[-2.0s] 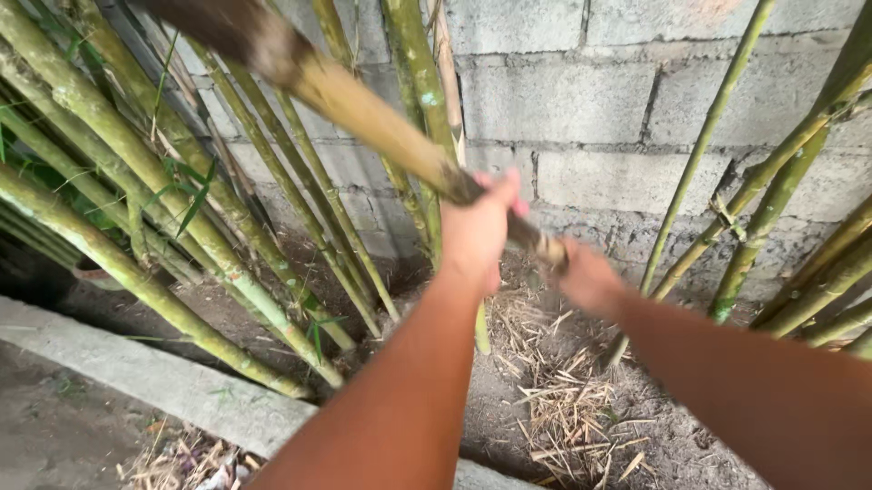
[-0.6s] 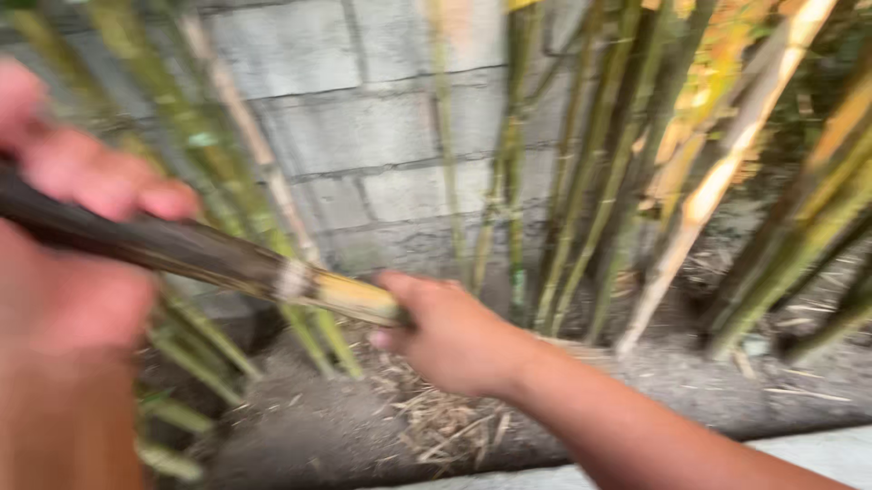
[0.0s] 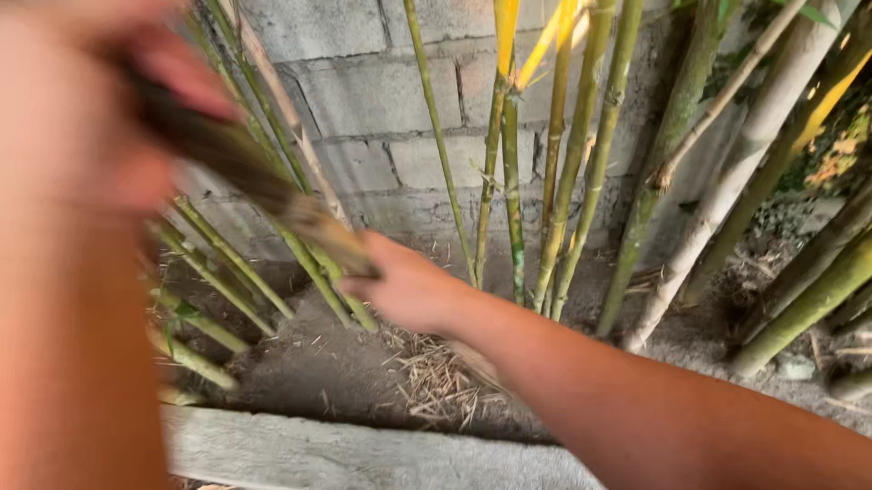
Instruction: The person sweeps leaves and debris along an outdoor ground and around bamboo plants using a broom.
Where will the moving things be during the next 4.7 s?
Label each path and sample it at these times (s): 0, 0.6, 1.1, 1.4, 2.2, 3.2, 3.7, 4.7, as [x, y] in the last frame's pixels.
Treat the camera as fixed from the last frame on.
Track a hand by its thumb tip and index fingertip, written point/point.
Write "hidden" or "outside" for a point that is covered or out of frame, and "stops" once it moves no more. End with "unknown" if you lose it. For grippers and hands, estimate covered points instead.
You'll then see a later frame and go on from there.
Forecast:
bamboo-handled broom: [302, 215] [290, 265] [304, 318] [424, 310] [666, 438] [859, 268] [839, 212] [810, 216]
left hand: [183, 51]/[186, 81] [172, 111]/[161, 137] [190, 216]/[163, 241] [269, 172]/[271, 202] unknown
right hand: [347, 288]/[350, 252] [346, 319]/[352, 282] [364, 360]/[367, 332] [489, 367]/[481, 331] [661, 432]/[605, 363] [774, 330]/[745, 315] [793, 301]/[756, 286] [773, 302]/[740, 276]

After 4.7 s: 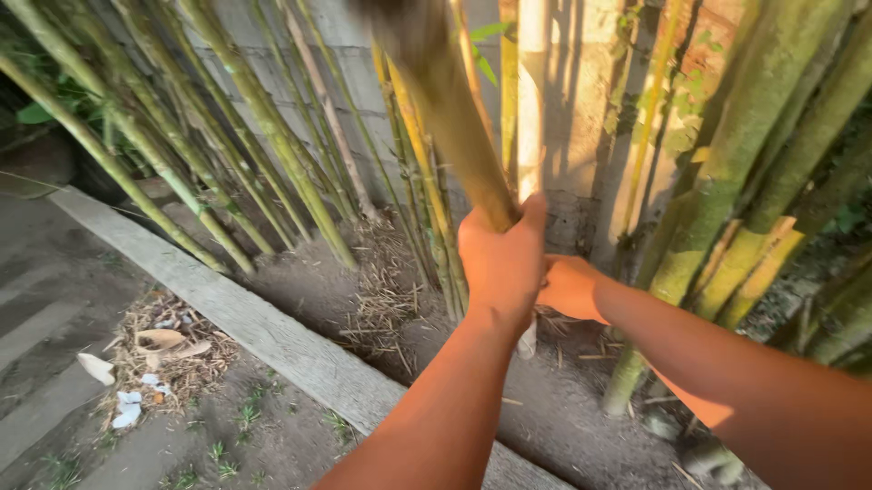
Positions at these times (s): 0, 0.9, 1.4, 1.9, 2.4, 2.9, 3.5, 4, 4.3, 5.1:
bamboo-handled broom: [497, 207] [493, 215] [417, 226] [261, 223] [227, 195] [243, 192] [324, 175] [372, 231] [338, 244] [339, 242]
left hand: [540, 196]/[531, 213] [450, 94]/[451, 126] [347, 93]/[340, 117] [102, 76]/[99, 107] [56, 63]/[47, 80] [126, 53]/[117, 69] [179, 51]/[167, 66] [268, 154]/[265, 167] [230, 148]/[225, 163] [247, 169]/[231, 183]
right hand: [527, 291]/[525, 270] [484, 260]/[491, 235] [451, 291]/[470, 276] [341, 293]/[360, 260] [311, 259]/[327, 225] [308, 267]/[325, 228] [384, 248]/[398, 217] [433, 286]/[435, 266] [401, 312]/[406, 283] [406, 288]/[404, 270]

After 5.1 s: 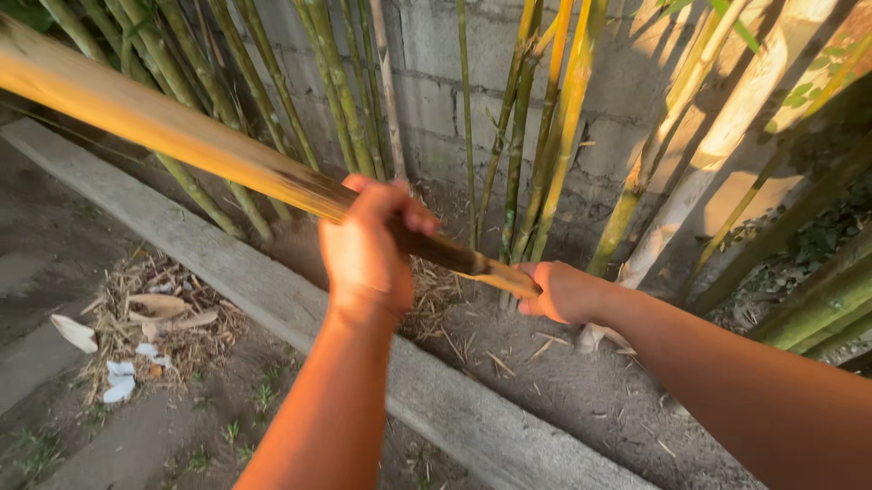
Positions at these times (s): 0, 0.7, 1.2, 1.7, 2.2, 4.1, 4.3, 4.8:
bamboo-handled broom: [470, 263] [407, 264] [445, 280] [235, 169] [216, 164] [229, 154] [164, 99] [200, 87]
left hand: [404, 182]/[384, 199] [360, 160]/[336, 162] [364, 165]/[354, 178] [88, 43]/[76, 55] [79, 49]/[74, 61] [146, 78]/[149, 85] outside/[54, 7] outside/[138, 14]
right hand: [520, 310]/[510, 285] [465, 340]/[463, 298] [491, 356]/[492, 310] [324, 247]/[330, 220] [291, 235]/[302, 212] [284, 208]/[282, 194] [257, 169]/[253, 153] [276, 163]/[279, 155]

